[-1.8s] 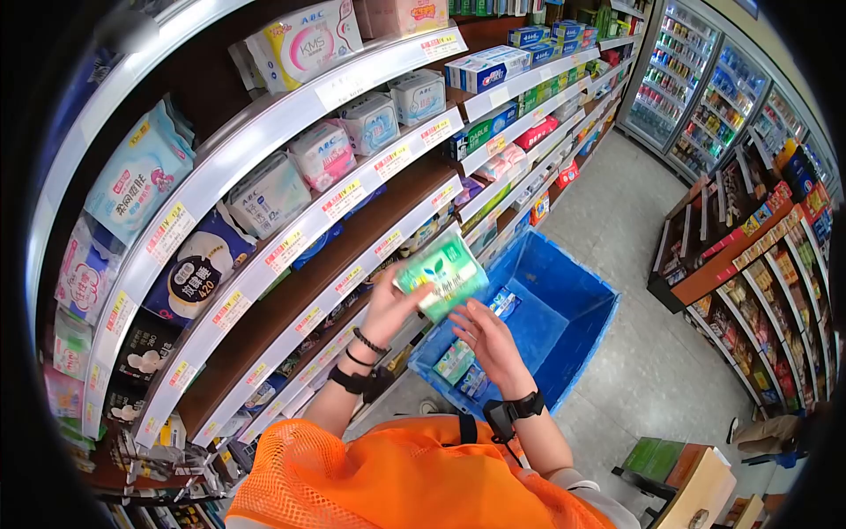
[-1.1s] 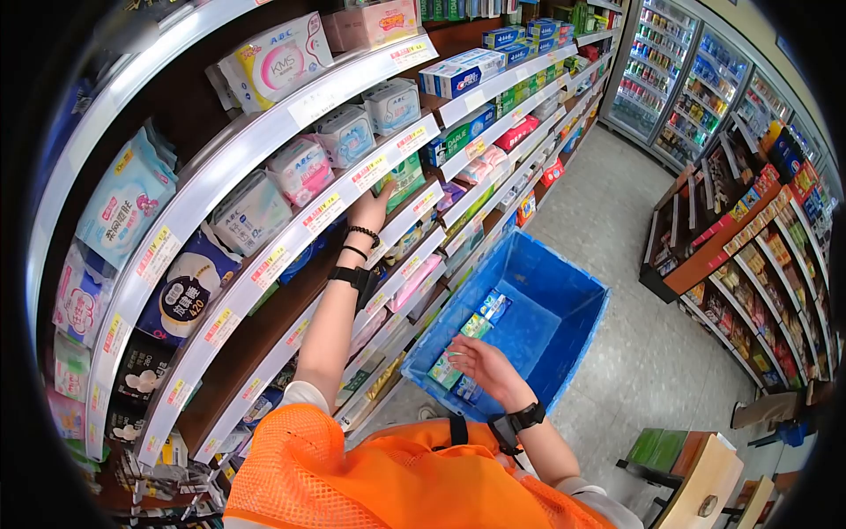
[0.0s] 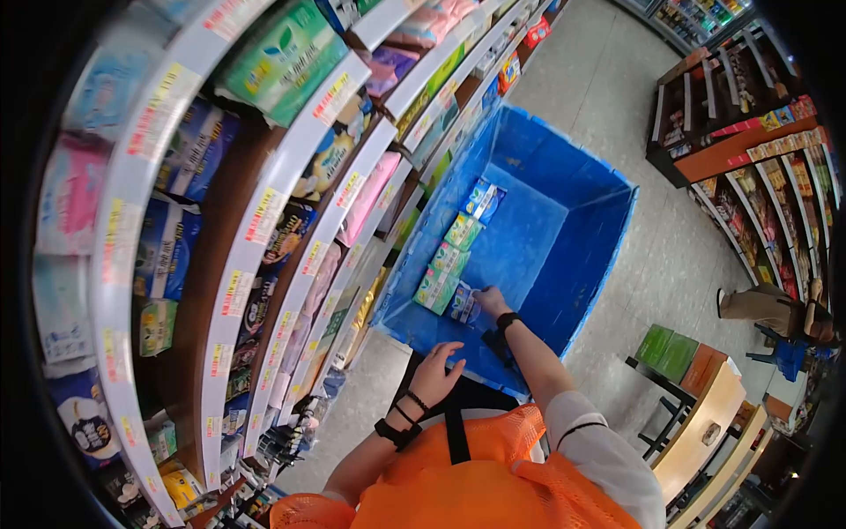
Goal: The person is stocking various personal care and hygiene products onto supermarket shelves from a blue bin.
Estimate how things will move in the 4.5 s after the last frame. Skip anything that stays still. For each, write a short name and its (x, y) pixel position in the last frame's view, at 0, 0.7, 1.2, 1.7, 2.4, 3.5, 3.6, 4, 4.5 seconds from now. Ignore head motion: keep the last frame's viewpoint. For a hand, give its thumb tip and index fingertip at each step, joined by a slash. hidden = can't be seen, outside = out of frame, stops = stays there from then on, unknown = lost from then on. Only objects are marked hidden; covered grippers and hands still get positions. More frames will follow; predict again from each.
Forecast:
blue-purple sanitary pad pack: (463, 304) (462, 309) (422, 324) (254, 290) (222, 186) stops
left hand: (464, 364)/(461, 347) (457, 350)/(455, 337) (409, 347)/(359, 316) (261, 345)/(195, 294) (218, 237)/(188, 232) (449, 335)/(435, 312) (471, 337)/(459, 317) (461, 306)/(449, 288) (451, 316)/(441, 300)
right hand: (469, 293)/(476, 294) (465, 327)/(479, 302) (439, 331)/(429, 305) (283, 315)/(274, 252) (242, 190)/(252, 144) (463, 287)/(471, 284) (470, 287)/(478, 285) (486, 218)/(499, 222) (486, 210)/(491, 218)

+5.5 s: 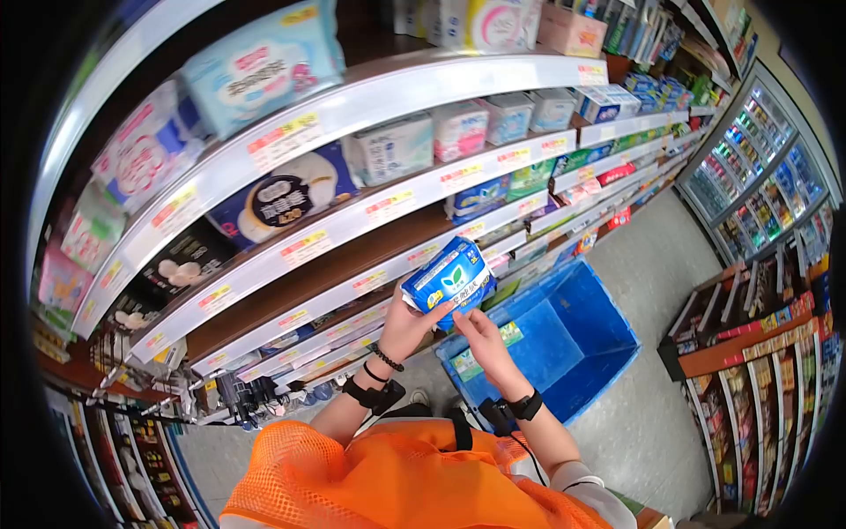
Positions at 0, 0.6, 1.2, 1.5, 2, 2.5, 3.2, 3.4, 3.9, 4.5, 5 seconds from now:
blue sanitary pad pack: (449, 279) (405, 225) (417, 214) stops
green-yellow liner pack: (509, 333) (509, 333) (509, 333) (509, 333) (509, 333) (508, 328) (505, 307) (464, 300) (352, 282) (349, 256) (350, 245)
left hand: (448, 306)/(429, 275) (403, 240)/(381, 214) (395, 242)/(364, 225) (461, 317)/(457, 305) (511, 341)/(505, 342) (509, 332)/(505, 334) (497, 308)/(487, 293) (458, 314)/(442, 286) (342, 309)/(320, 276) (335, 267)/(329, 252) (333, 258)/(316, 245)
right hand: (457, 315)/(454, 314) (415, 235)/(440, 203) (443, 258)/(463, 225) (486, 328)/(494, 314) (511, 336)/(525, 331) (505, 331)/(526, 319) (503, 315)/(532, 294) (452, 322)/(494, 286) (343, 319)/(374, 264) (344, 290)/(374, 247) (367, 296)/(374, 251)

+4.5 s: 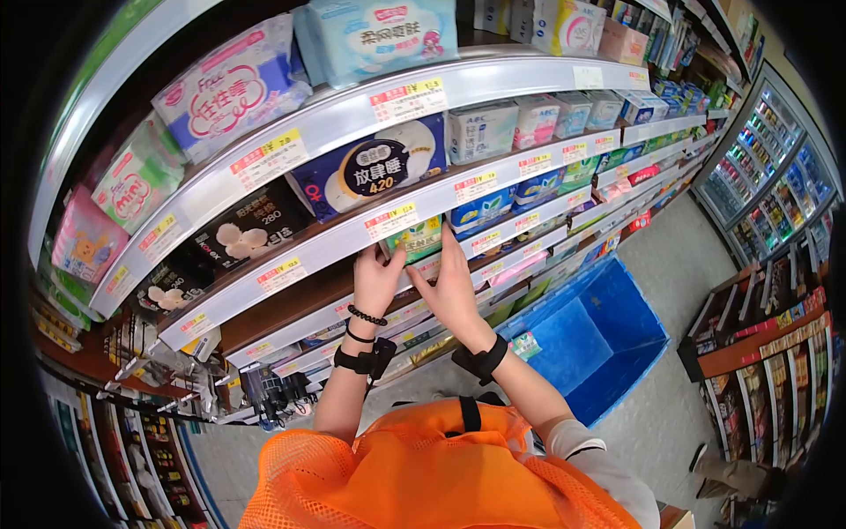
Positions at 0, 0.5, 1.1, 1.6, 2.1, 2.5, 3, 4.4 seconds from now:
green-yellow liner pack: (415, 239) (419, 227) (425, 223) stops
mint green liner pack: (524, 346) (524, 346) (524, 346) (524, 346) (522, 338) (532, 350) (539, 337) (336, 288)
left hand: (404, 249)/(395, 235) (403, 238)/(386, 225) (477, 269)/(471, 255) (549, 327)/(536, 338) (540, 321)/(526, 333) (537, 327)/(535, 335) (514, 335)/(507, 330) (323, 298)/(288, 283)
right hand: (414, 272)/(448, 228) (436, 279)/(448, 232) (528, 313)/(538, 292) (536, 338)/(548, 333) (526, 337)/(541, 331) (533, 346)/(543, 349) (552, 332)/(543, 331) (359, 300)/(365, 257)

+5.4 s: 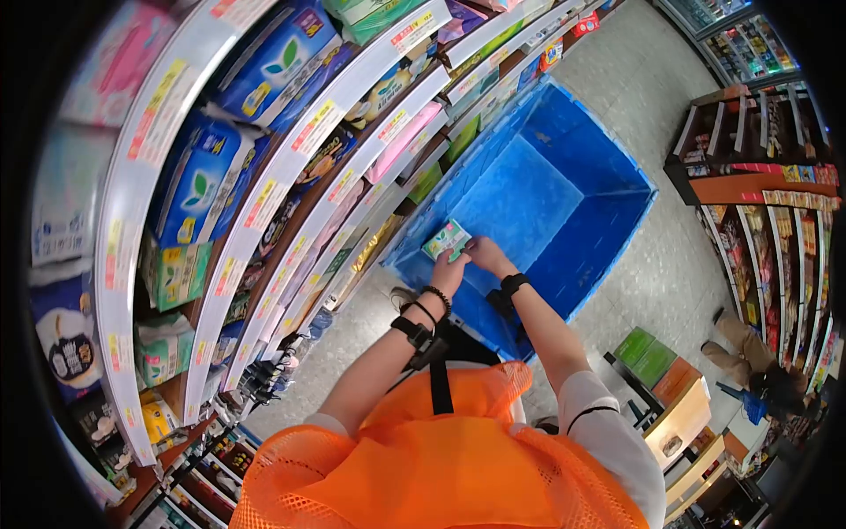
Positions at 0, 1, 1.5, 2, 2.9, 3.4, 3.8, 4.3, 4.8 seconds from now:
mint green liner pack: (447, 242) (444, 242) (452, 286) (297, 422) (197, 410) (192, 418) (184, 413) stops
left hand: (472, 250)/(461, 248) (446, 243)/(437, 251) (434, 314)/(430, 297) (278, 457)/(258, 419) (191, 441)/(178, 428) (198, 448)/(179, 447) (236, 449)/(229, 447) (238, 421)/(217, 420) (257, 439)/(226, 438)
right hand: (462, 253)/(470, 247) (443, 262)/(461, 246) (470, 306)/(474, 280) (301, 457)/(286, 409) (198, 435)/(178, 403) (197, 440)/(178, 420) (247, 436)/(236, 429) (242, 428)/(223, 412) (261, 438)/(234, 421)

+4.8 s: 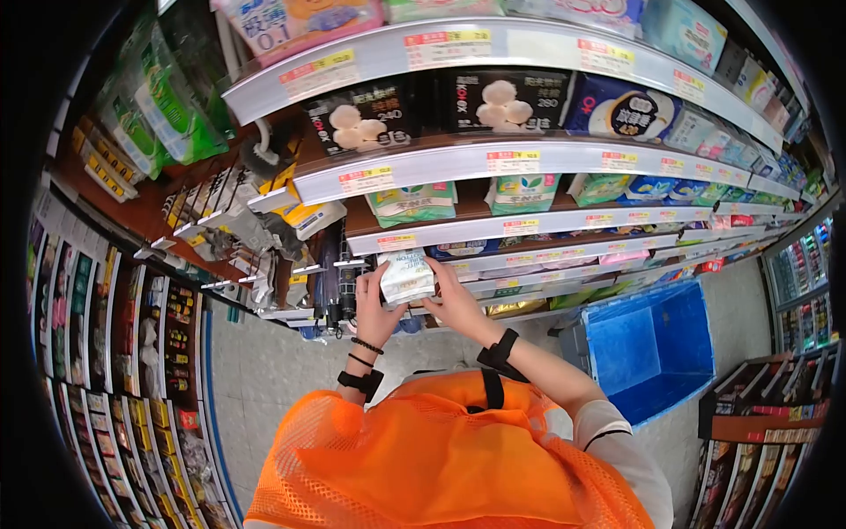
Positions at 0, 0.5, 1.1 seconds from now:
white and pink pack: (406, 276) (512, 309) (642, 327)
left hand: (404, 301)/(387, 264) (497, 297)/(488, 296) (633, 332)/(635, 329)
right hand: (425, 302)/(430, 261) (528, 300)/(527, 289) (653, 325)/(642, 336)

